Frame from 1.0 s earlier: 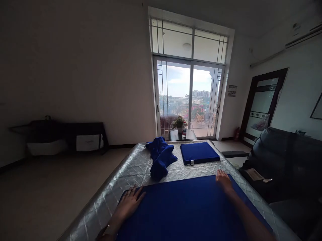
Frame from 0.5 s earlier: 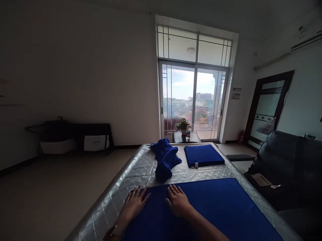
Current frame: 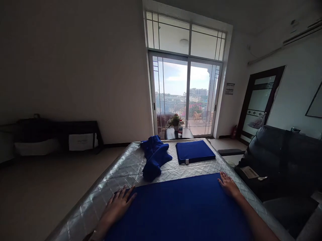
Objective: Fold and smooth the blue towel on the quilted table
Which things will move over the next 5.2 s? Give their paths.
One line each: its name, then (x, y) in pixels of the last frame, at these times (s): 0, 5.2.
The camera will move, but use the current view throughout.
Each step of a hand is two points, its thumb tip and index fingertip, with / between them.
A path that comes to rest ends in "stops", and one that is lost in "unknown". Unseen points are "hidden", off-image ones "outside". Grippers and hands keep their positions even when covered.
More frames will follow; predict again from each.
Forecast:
left hand: (125, 202)/(136, 191) (124, 201)/(130, 191)

